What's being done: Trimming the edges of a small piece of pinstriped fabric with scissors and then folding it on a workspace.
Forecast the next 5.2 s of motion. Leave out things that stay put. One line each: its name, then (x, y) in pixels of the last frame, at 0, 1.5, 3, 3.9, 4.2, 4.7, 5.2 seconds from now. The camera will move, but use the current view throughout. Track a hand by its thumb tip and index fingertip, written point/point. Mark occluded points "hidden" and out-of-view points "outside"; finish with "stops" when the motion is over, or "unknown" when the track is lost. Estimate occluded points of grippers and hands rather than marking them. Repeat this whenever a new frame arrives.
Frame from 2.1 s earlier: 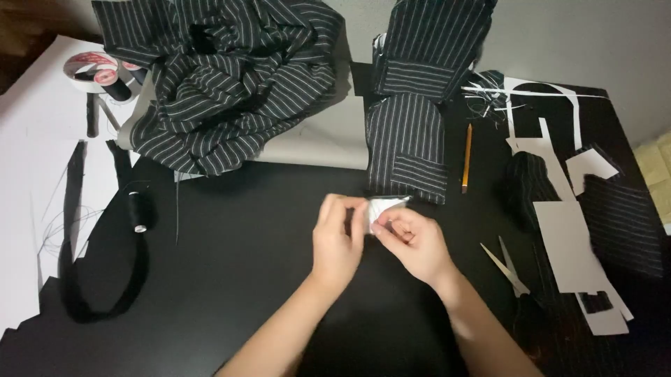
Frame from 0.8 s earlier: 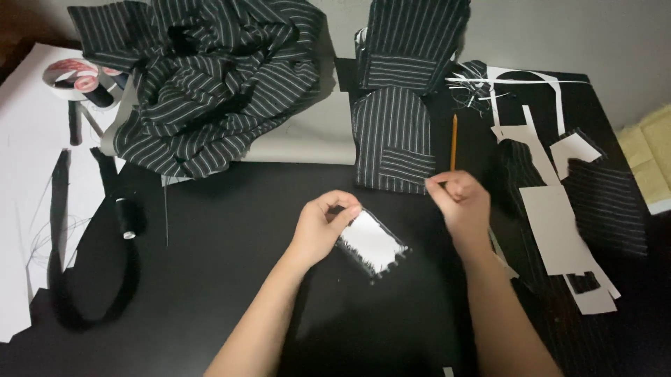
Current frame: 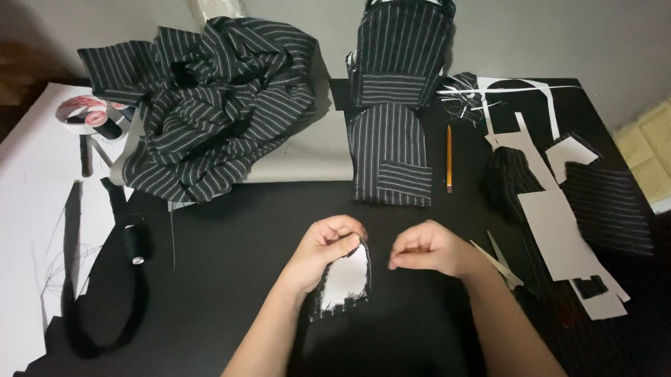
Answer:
small pinstriped fabric piece with white backing: (345, 279) (236, 214) (391, 256) (367, 255) (368, 258) (369, 261) (366, 255)
left hand: (360, 237)/(363, 237) (260, 194)/(253, 190) (367, 227)/(367, 223) (367, 240)/(370, 224) (378, 238)/(377, 226) (376, 235)/(376, 223) (367, 230)/(367, 222)
right hand: (388, 264)/(385, 263) (484, 203)/(493, 214) (408, 216)/(401, 212) (380, 237)/(380, 238) (387, 223)/(383, 222) (383, 230)/(380, 223) (400, 216)/(400, 212)

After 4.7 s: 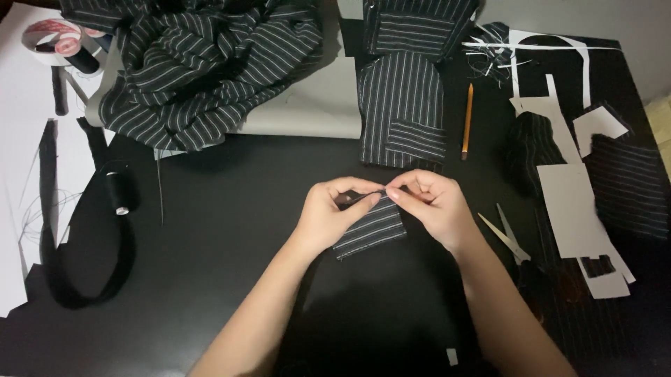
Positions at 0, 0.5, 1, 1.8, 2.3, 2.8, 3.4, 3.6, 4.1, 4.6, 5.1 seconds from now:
small pinstriped fabric piece with white backing: (372, 226) (370, 219) (370, 201) (369, 211) (370, 210) (371, 205) (376, 196) (378, 201) (374, 187) (376, 194) (374, 197)
sewing needle with black thread: hidden (397, 189) (394, 176) (385, 186) (381, 184) (380, 184) (377, 182) (378, 179) (374, 174) stops
left hand: (382, 199)/(384, 186) (373, 193)/(374, 184) (368, 186)/(371, 179) (368, 189)/(370, 180) (369, 189)/(370, 181) (369, 186)/(370, 183) (371, 189)/(370, 188) (377, 192)/(377, 190) (369, 187)/(371, 181) stops
right hand: (390, 194)/(387, 187) (411, 180)/(411, 175) (399, 188)/(391, 177) (394, 198)/(387, 198) (392, 199)/(385, 200) (391, 199)/(384, 200) (391, 196)/(384, 198) (391, 192)/(384, 192) (382, 192)/(375, 192) stops

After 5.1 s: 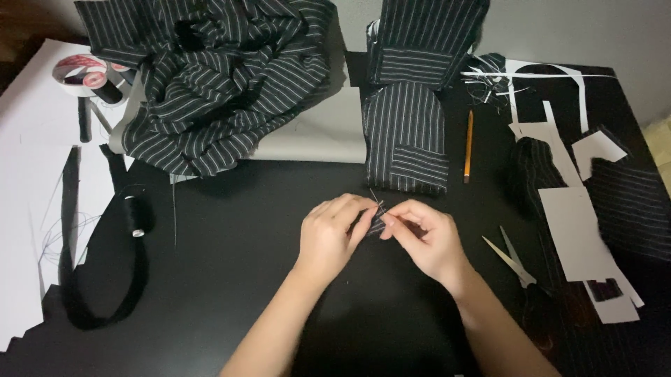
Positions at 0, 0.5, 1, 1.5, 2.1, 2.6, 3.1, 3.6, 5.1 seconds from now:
small pinstriped fabric piece with white backing: (377, 221) (381, 223) (305, 163) (379, 237) (383, 285) (378, 274) (377, 271) (375, 269) (380, 258)
sewing needle with black thread: (375, 198) (374, 196) (286, 163) hidden hidden hidden hidden hidden hidden
left hand: (374, 213)/(375, 207) (378, 216)/(379, 212) (285, 171)/(288, 169) (373, 225)/(381, 227) (401, 261)/(405, 252) (391, 245)/(394, 237) (390, 241)/(392, 232) (390, 237)/(390, 228) (385, 232)/(389, 222)
right hand: (387, 217)/(381, 220) (387, 216)/(382, 217) (393, 220)/(390, 194) (388, 217)/(387, 214) (500, 180)/(508, 194) (436, 226)/(432, 226) (437, 199)/(446, 179) (438, 199)/(437, 199) (404, 220)/(393, 222)

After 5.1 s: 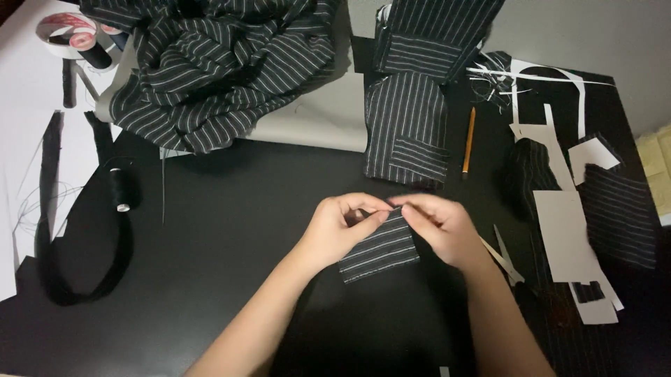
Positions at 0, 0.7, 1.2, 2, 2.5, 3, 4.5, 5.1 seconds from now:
small pinstriped fabric piece with white backing: (380, 246) (382, 249) (401, 232) (396, 217) (397, 215) (399, 216) (394, 223) (396, 227)
sewing needle with black thread: hidden hidden hidden hidden hidden hidden (391, 200) (407, 188)
left hand: (387, 220)/(391, 211) (392, 222)/(397, 210) (398, 219)/(392, 211) (387, 205)/(393, 197) (383, 202)/(389, 195) (380, 203)/(384, 190) (386, 204)/(385, 199) (381, 201)/(381, 194)
right hand: (407, 209)/(395, 211) (408, 224)/(400, 203) (407, 212)/(406, 204) (398, 207)/(400, 201) (391, 209)/(392, 210) (394, 214)/(401, 196) (401, 205)/(400, 202) (419, 194)/(414, 182)

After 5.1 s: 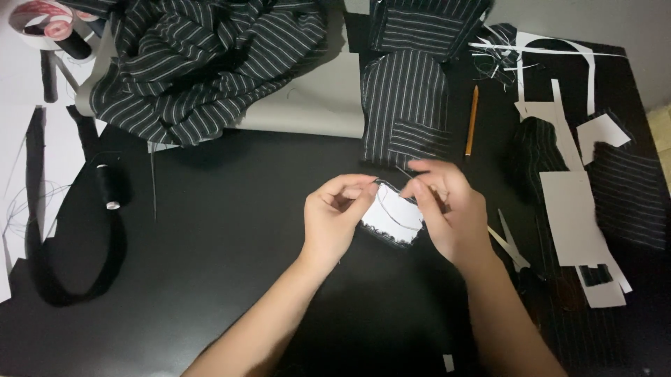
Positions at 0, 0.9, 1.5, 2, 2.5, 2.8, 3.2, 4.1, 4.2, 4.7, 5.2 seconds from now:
small pinstriped fabric piece with white backing: (393, 215) (390, 221) (383, 217) (381, 214) (379, 213) (375, 210) (308, 155) (388, 213) (390, 215) (381, 250) (381, 243)
sewing needle with black thread: (404, 174) (391, 190) (389, 191) (384, 186) (380, 180) (375, 173) (287, 139) hidden hidden hidden hidden
left hand: (377, 188)/(377, 181) (382, 193)/(382, 184) (377, 191)/(380, 190) (377, 191)/(379, 189) (380, 190)/(382, 189) (374, 187)/(377, 187) (281, 145)/(285, 147) (388, 206)/(396, 211) (390, 208)/(397, 212) (390, 212)/(392, 212) (391, 212)/(394, 217)
right hand: (417, 181)/(411, 167) (402, 202)/(396, 206) (398, 203)/(391, 208) (396, 202)/(386, 205) (390, 196)/(382, 198) (390, 196)/(381, 193) (398, 205)/(389, 193) (398, 203)/(400, 204) (400, 203)/(401, 202) (406, 196)/(393, 191) (400, 199)/(390, 201)

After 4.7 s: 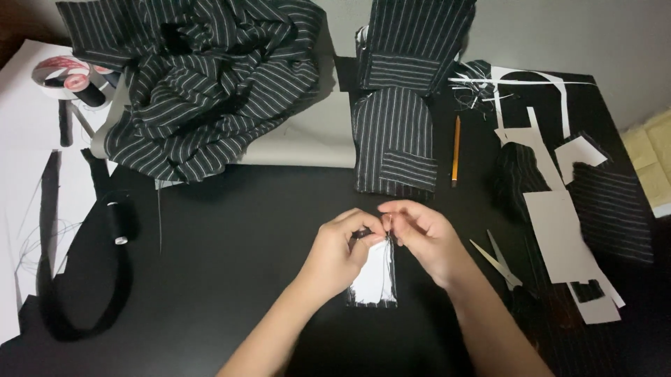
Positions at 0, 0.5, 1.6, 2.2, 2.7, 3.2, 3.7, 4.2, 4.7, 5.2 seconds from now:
small pinstriped fabric piece with white backing: (373, 271) (373, 264) (380, 273) (379, 270) (383, 269) (385, 280) (378, 270) (372, 254) (373, 254) (375, 267)
left hand: (380, 235)/(381, 235) (381, 235)/(384, 239) (384, 234)/(384, 232) (379, 230)/(380, 226) (381, 229)/(381, 226) (387, 238)/(388, 240) (386, 232)/(381, 224) (387, 234)/(395, 218) (374, 217)/(375, 220) (394, 237)/(392, 230)
right hand: (394, 219)/(383, 215) (390, 222)/(382, 224) (401, 231)/(392, 228) (433, 192)/(432, 193) (474, 171)/(474, 180) (474, 174)/(476, 178) (398, 235)/(385, 215) (399, 234)/(398, 223) (403, 232)/(402, 222) (402, 234)/(399, 227)

